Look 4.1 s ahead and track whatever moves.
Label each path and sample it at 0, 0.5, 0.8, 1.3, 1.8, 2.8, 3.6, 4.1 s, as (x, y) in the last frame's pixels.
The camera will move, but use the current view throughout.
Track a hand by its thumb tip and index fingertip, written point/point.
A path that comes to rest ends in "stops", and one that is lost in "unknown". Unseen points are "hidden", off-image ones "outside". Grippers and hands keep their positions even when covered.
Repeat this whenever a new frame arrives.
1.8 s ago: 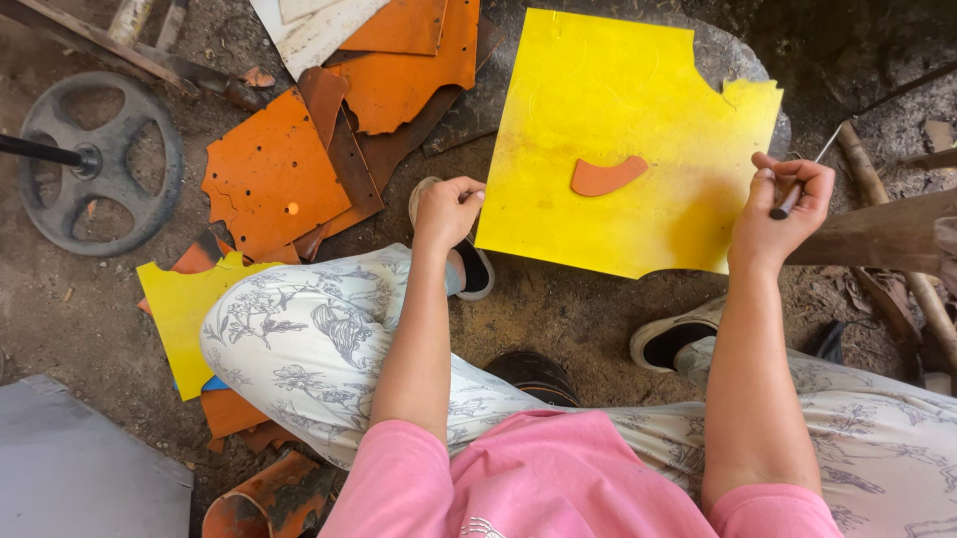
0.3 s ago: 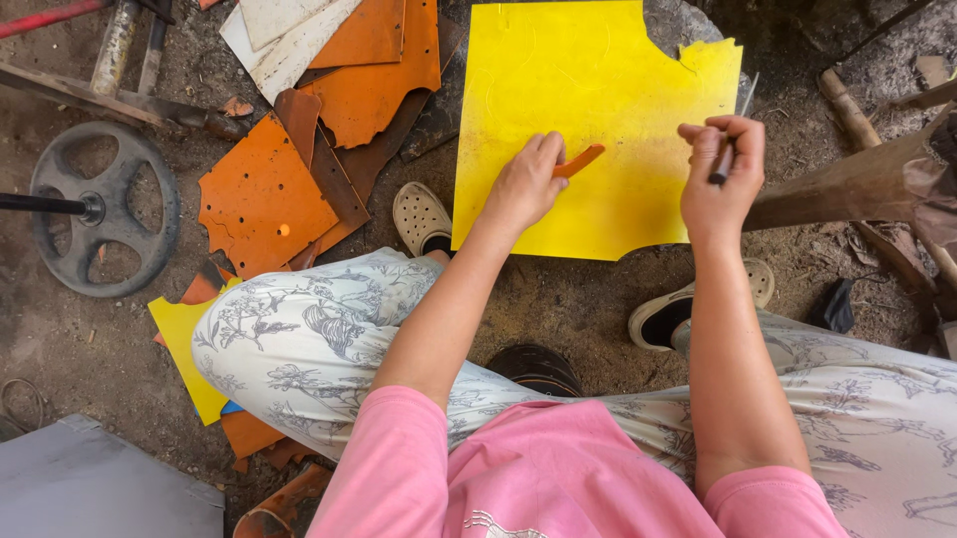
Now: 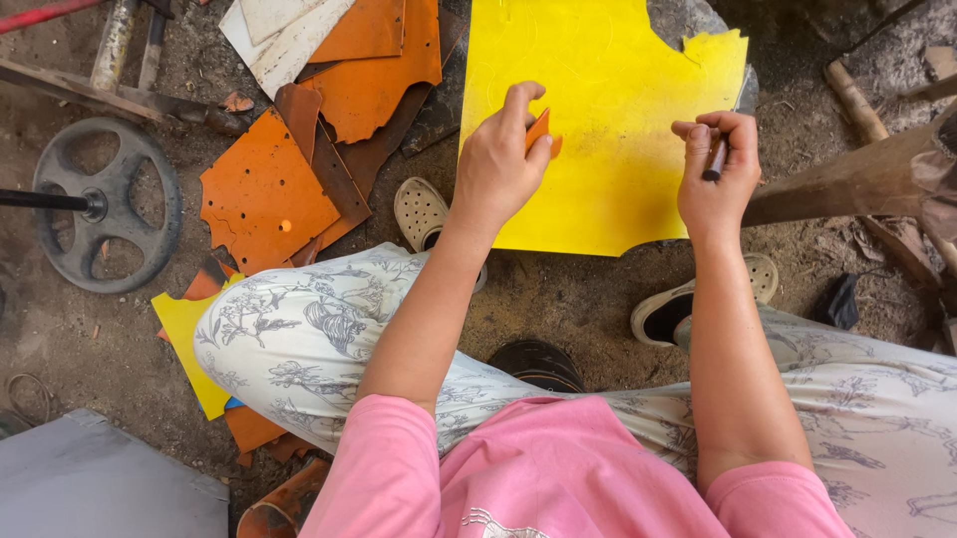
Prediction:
small curved orange template piece: (540, 136) (605, 168) (578, 167) (589, 155) stops
awl with dark handle: (722, 140) (728, 133) (675, 140) (681, 142) (715, 135) (677, 131) (664, 142) (670, 138)
left hand: (545, 136)/(537, 101) (606, 154)/(608, 130) (558, 179)/(550, 158) (571, 177)/(569, 160) (570, 174)/(569, 159) (555, 182)/(559, 164) stops
right hand: (699, 125)/(702, 128) (700, 123)/(706, 124) (630, 165)/(653, 149) (646, 152)/(656, 147) (700, 131)/(701, 126) (650, 134)/(658, 138) (633, 145)/(644, 150) (642, 141)/(651, 145)

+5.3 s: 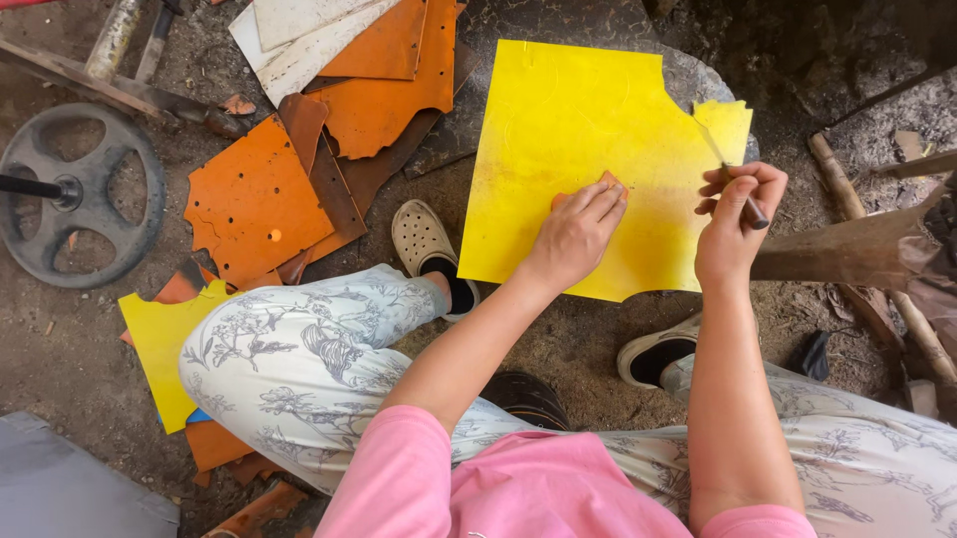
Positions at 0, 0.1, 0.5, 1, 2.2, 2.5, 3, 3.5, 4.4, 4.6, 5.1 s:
small curved orange template piece: (595, 191) (596, 191) (595, 192) (595, 192) (620, 194) (630, 187) (623, 194) (619, 196) (597, 197) stops
awl with dark handle: (727, 173) (717, 178) (677, 173) (663, 168) (559, 262) (628, 260) (608, 248) (663, 220) (633, 166) (628, 171) (654, 149)
left hand: (607, 221)/(619, 197) (601, 218)/(616, 193) (604, 218)/(615, 198) (606, 216)/(613, 203) (613, 198)/(596, 196) (627, 186)/(624, 183) (621, 195)/(610, 195) (617, 200)/(604, 200) (635, 247)/(620, 207) (635, 248)/(620, 212) (628, 247)/(617, 220)
right hand: (745, 174)/(735, 177) (738, 170)/(728, 175) (686, 148)/(689, 166) (663, 145)/(673, 168) (556, 248)/(564, 279) (633, 244)/(630, 261) (601, 225)/(601, 245) (664, 202)/(673, 227) (631, 140)/(639, 163) (625, 146)/(634, 168) (640, 132)/(663, 150)

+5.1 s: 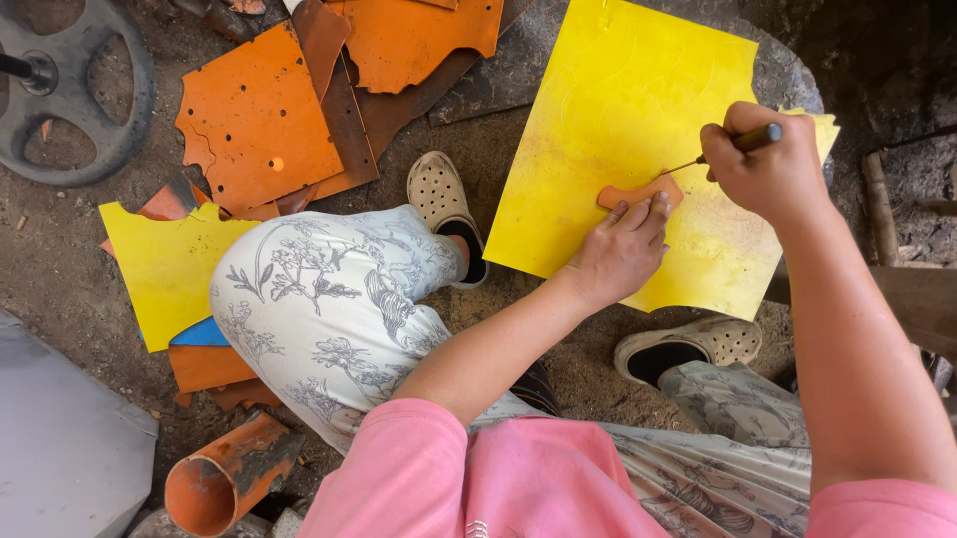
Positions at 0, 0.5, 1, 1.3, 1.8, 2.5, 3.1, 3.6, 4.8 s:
small curved orange template piece: (643, 194) (645, 191) (632, 195) (632, 194) (641, 192) (650, 191) (575, 189) (559, 183) (556, 180)
awl with dark handle: (719, 152) (726, 152) (660, 180) (653, 163) (683, 168) (918, 193) (798, 227) (700, 205) (612, 199)
left hand: (662, 249)/(656, 219) (669, 252)/(661, 208) (677, 254)/(666, 213) (676, 255)/(665, 206) (673, 252)/(668, 200) (637, 223)/(651, 202) (543, 188)/(573, 180) (523, 164)/(509, 143) (538, 162)/(518, 136)
right hand: (710, 131)/(729, 155) (723, 123)/(734, 158) (649, 158)/(668, 181) (640, 143)/(661, 166) (675, 146)/(696, 172) (905, 187)/(906, 197) (783, 219)/(786, 216) (675, 193)/(675, 190) (599, 219)/(595, 208)

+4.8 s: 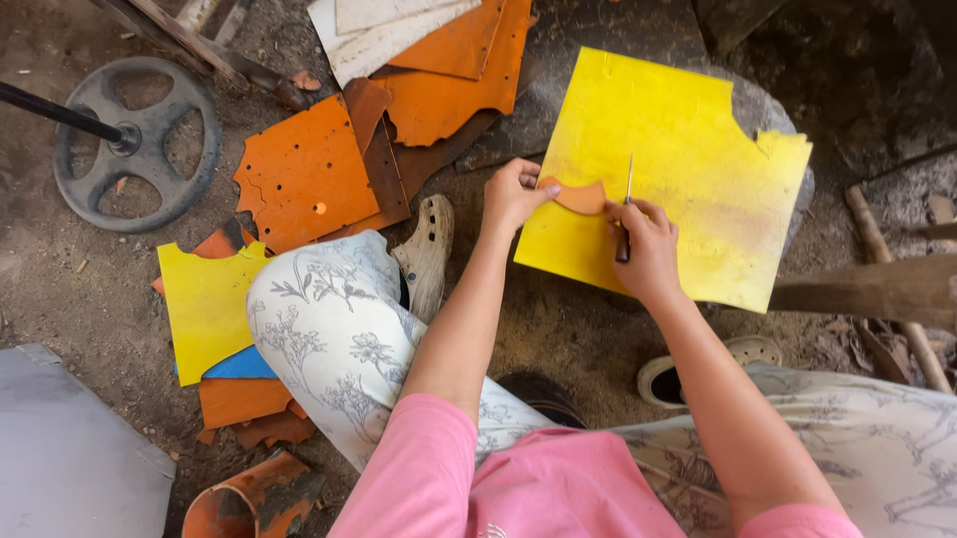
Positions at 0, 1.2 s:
awl with dark handle: (627, 209) (715, 166)
left hand: (558, 188)/(539, 169) (514, 169)/(506, 156)
right hand: (616, 228)/(612, 217) (697, 166)/(697, 162)

